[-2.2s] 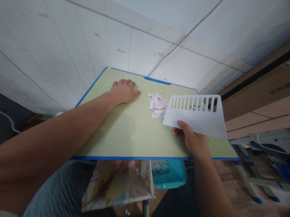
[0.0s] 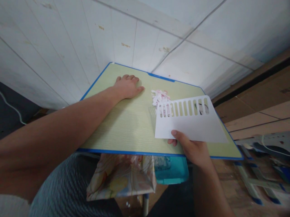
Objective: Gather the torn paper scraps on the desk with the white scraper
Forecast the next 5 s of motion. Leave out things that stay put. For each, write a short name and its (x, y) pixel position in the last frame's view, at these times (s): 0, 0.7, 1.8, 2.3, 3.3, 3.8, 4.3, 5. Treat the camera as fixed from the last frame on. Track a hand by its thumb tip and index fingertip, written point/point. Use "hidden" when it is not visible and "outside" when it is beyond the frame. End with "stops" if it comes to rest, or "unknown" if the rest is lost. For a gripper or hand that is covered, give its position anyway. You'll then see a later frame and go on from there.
white slotted plastic scraper: (187, 119) (180, 127) (207, 121) (202, 119) (190, 122) (189, 123) (184, 124) (182, 124)
right hand: (170, 131)/(174, 144) (166, 140)/(170, 153) (186, 123)/(184, 132) (182, 122)/(178, 132) (172, 132)/(172, 145) (170, 131)/(170, 147) (165, 134)/(171, 150) (165, 136)/(171, 151)

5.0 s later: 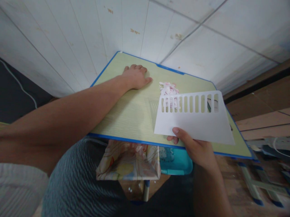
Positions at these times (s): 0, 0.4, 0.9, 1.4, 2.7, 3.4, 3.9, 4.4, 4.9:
white slotted plastic scraper: (191, 116) (189, 117) (188, 119) (188, 119) (215, 112) (213, 118) (211, 114) (209, 114) (204, 116)
right hand: (172, 127)/(177, 142) (170, 130)/(176, 142) (169, 132)/(174, 142) (171, 133)/(175, 143) (192, 115)/(190, 126) (187, 122)/(185, 133) (189, 118)/(189, 129) (187, 120)/(187, 130) (185, 124)/(186, 136)

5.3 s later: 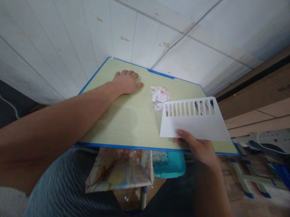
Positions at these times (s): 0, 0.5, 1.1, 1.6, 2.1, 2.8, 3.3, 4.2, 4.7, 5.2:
white slotted plastic scraper: (192, 119) (191, 120) (188, 124) (181, 126) (182, 122) (191, 101) (179, 101) (179, 98) (176, 98) (180, 102)
left hand: (143, 83)/(138, 76) (143, 83)/(138, 76) (143, 83)/(139, 75) (144, 83)/(139, 76) (142, 83)/(138, 78) (119, 102)/(118, 96) (116, 103)/(115, 99) stops
right hand: (175, 129)/(179, 141) (175, 130)/(179, 142) (170, 135)/(174, 145) (166, 137)/(169, 149) (167, 134)/(170, 144) (173, 105)/(174, 109) (165, 106)/(166, 109) (165, 104)/(164, 105) (164, 104)/(163, 104) (167, 107)/(167, 110)

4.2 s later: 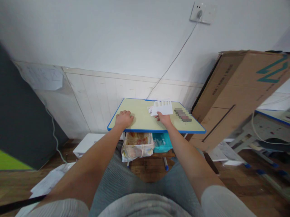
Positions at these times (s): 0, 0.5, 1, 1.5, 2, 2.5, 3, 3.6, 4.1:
white slotted plastic scraper: (162, 108) (161, 108) (163, 110) (162, 109) (167, 109) (164, 112) (167, 113) (165, 113) (169, 112)
right hand: (156, 113)/(156, 113) (156, 113)/(155, 113) (158, 115)/(158, 115) (157, 114)/(157, 114) (161, 115)/(160, 115) (159, 118)/(160, 120) (164, 118)/(164, 116) (163, 119)/(163, 116) (165, 116)/(166, 114)

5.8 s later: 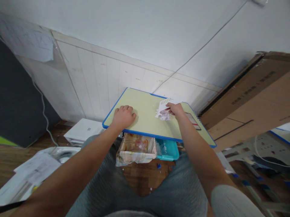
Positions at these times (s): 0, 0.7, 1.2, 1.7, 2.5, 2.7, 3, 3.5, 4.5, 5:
white slotted plastic scraper: (166, 105) (169, 102) (159, 101) (172, 94) (172, 105) (165, 102) (163, 95) (170, 100) (174, 114) (177, 113)
pile of torn paper scraps: (164, 115) (159, 114) stops
right hand: (166, 106)/(166, 106) (167, 107)/(167, 105) (156, 104)/(157, 103) (170, 100)/(171, 100) (172, 110)/(174, 110) (165, 110)/(165, 109) (160, 102)/(160, 102) (164, 107)/(162, 110) (166, 118)/(168, 120) (169, 117)/(169, 120)

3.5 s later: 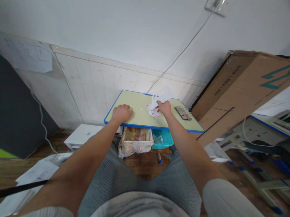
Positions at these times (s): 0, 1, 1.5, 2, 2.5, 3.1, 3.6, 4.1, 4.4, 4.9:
white slotted plastic scraper: (161, 97) (166, 108) (169, 107) (173, 110) (171, 112) (171, 112) stops
right hand: (157, 104)/(156, 106) (159, 112)/(161, 114) (162, 111)/(162, 114) (166, 114)/(168, 116) (165, 117)/(168, 118) (166, 117)/(169, 117) (166, 114)/(169, 116) (163, 114)/(165, 117) (163, 115)/(165, 118) (165, 116)/(167, 118)

